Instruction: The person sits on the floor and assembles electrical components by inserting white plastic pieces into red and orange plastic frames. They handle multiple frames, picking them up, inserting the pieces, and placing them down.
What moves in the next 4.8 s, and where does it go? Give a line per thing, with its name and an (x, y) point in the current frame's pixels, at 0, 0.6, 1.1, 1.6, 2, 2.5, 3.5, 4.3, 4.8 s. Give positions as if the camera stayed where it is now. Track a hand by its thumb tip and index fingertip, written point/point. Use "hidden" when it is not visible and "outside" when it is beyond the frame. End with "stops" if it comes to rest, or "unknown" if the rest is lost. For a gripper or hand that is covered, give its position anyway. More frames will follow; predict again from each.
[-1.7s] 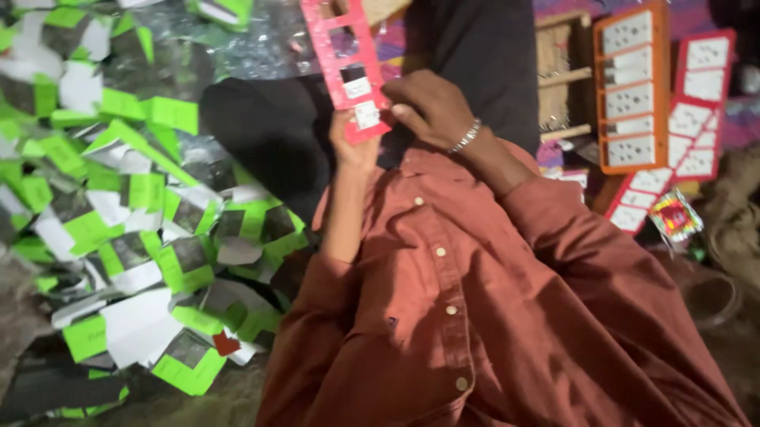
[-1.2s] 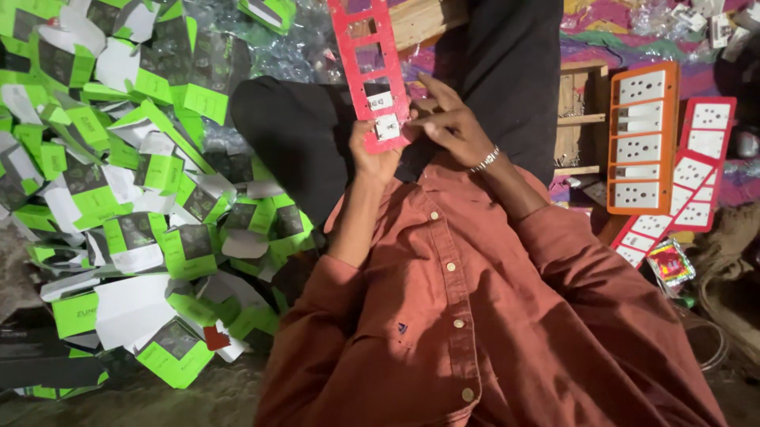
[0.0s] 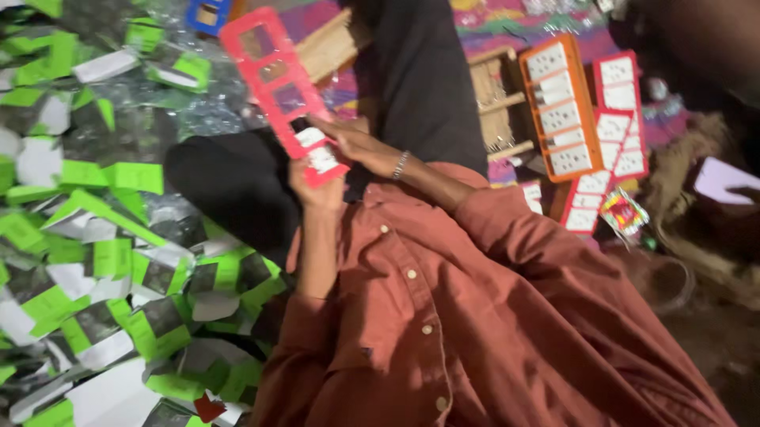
red switchboard frame with white inserts: (285, 97) (312, 89) (350, 86) (365, 93) (372, 89) (370, 86) (322, 82) (323, 79) (331, 89)
left hand: (306, 159)/(311, 131) (334, 155)/(309, 128) (356, 156)/(344, 123) (364, 158)/(348, 121) (368, 160)/(355, 125) (367, 158)/(362, 138) (333, 145)/(321, 130) (329, 141)/(319, 126) (328, 141)/(321, 133)
right hand: (344, 146)/(312, 122) (482, 119)/(483, 117) (495, 128)/(498, 126) (483, 113)/(481, 108) (372, 146)/(369, 144) (371, 140)/(380, 133) (475, 101)/(468, 75) (488, 64)/(487, 56) (479, 64)/(489, 67)

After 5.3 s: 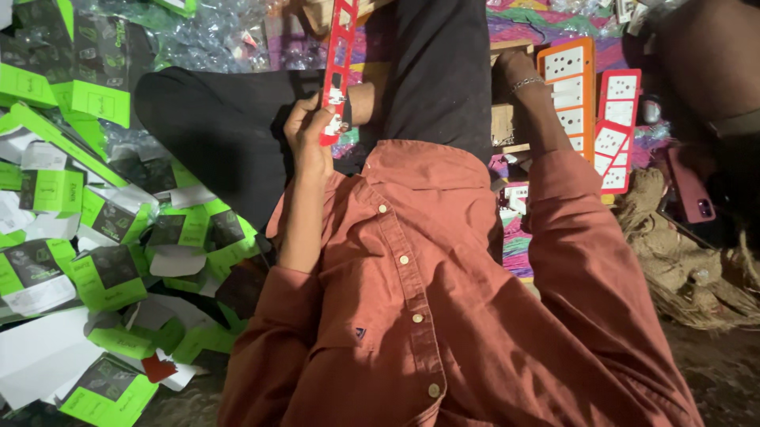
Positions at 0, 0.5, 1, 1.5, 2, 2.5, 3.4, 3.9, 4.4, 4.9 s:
red switchboard frame with white inserts: (341, 50) (344, 52) (345, 57) (344, 60) (343, 59) (344, 59) (380, 62) (379, 65) (378, 67) (373, 61)
left hand: (329, 104)/(324, 94) (330, 105)/(325, 100) (330, 107)/(326, 99) (329, 109)/(325, 102) (326, 111)/(322, 105) (327, 110)/(324, 105) (349, 104)/(347, 108) stops
right hand: (489, 70)/(496, 68) (490, 80)/(501, 68) (481, 78)/(486, 72) (482, 88)/(495, 80) (482, 84)/(484, 72) (502, 67)/(506, 68) (368, 101)/(371, 100) (367, 102)/(357, 98) (355, 105)/(352, 98) (353, 101)/(358, 94)

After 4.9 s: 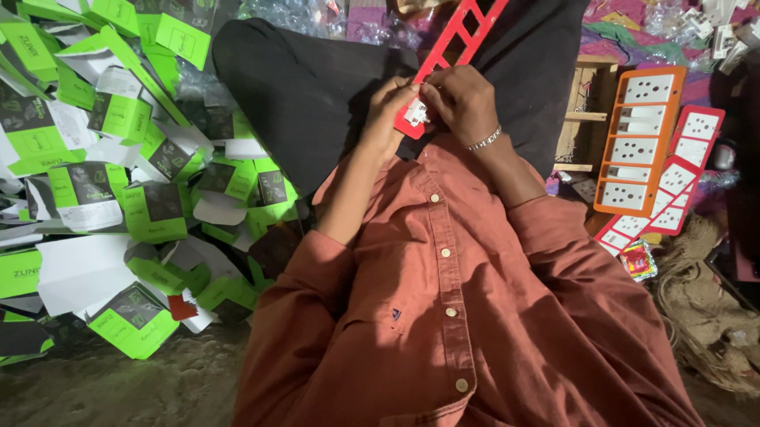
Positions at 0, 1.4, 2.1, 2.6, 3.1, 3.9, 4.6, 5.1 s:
red switchboard frame with white inserts: (454, 51) (460, 39) (459, 46) (459, 46) (460, 44) (416, 49) (416, 60) (411, 44)
left hand: (412, 87)/(414, 89) (421, 96)/(419, 89) (421, 97)/(417, 102) (422, 96)/(417, 103) (420, 98)/(415, 102) (390, 96)/(398, 68) (419, 124)/(403, 56) (413, 116)/(388, 60)
right hand: (424, 87)/(431, 81) (445, 71)/(442, 73) (442, 85)/(441, 86) (435, 92)/(439, 86) (435, 91)/(438, 86) (410, 93)/(414, 83) (418, 87)/(417, 89) (562, 123)/(570, 125)

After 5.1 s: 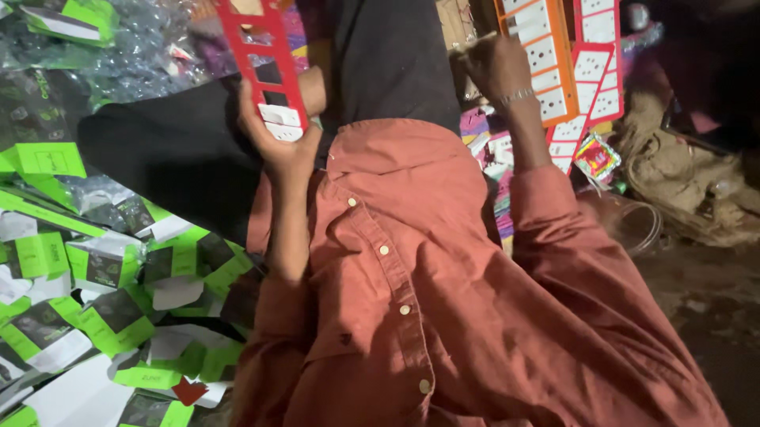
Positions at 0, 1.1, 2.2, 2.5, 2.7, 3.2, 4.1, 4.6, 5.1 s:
red switchboard frame with white inserts: (264, 55) (363, 90) (329, 65) (327, 57) (323, 57) (325, 58) (340, 56) (343, 64) (347, 61)
left hand: (308, 121)/(247, 82) (340, 164)/(320, 74) (324, 137)/(322, 106) (328, 133)/(329, 112) (325, 129)/(317, 106) (327, 129)/(319, 108) (336, 136)/(321, 107) (335, 131)/(321, 122) (339, 137)/(326, 124)
right hand: (460, 55)/(470, 54) (405, 109)/(379, 104) (466, 74)/(460, 69) (472, 65)/(475, 66) (480, 52)/(482, 47) (360, 95)/(356, 88) (350, 99)/(343, 92) (368, 75)/(368, 80) (342, 110)/(338, 90)

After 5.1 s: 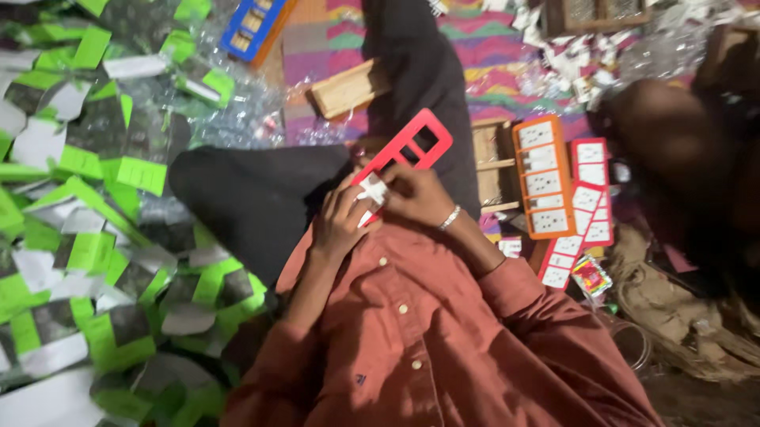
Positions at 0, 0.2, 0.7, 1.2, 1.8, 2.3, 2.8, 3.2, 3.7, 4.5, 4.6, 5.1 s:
right hand: (384, 194)/(385, 179) (389, 213)/(366, 177) (388, 205)/(366, 178) (394, 208)/(369, 173) (398, 197)/(374, 183) (415, 187)/(402, 182) (419, 178)/(419, 182) (433, 179)/(432, 175) (401, 171)/(399, 170) (372, 181)/(377, 170) (373, 181)/(373, 163) (377, 184)/(371, 168)

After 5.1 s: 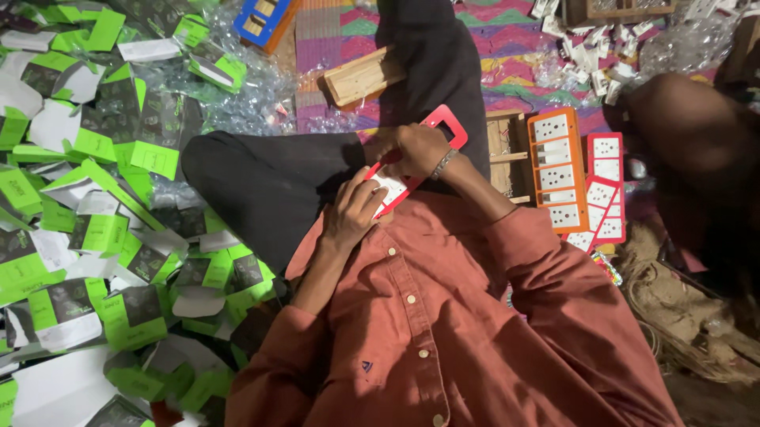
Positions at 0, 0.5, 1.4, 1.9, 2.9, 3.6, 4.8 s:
red switchboard frame with white inserts: (412, 161) (412, 156) (411, 162) (414, 162) (414, 163) (415, 163) (391, 156)
left hand: (383, 204)/(382, 189) (384, 203)/(382, 185) (385, 206)/(381, 182) (386, 207)/(383, 180) (388, 208)/(384, 181) (388, 214)/(383, 183) (364, 181)/(358, 169)
right hand: (389, 174)/(383, 158) (387, 169)/(383, 155) (385, 174)/(383, 154) (386, 165)/(383, 156) (385, 171)/(384, 158) (387, 175)/(383, 159) (370, 178)/(372, 169)

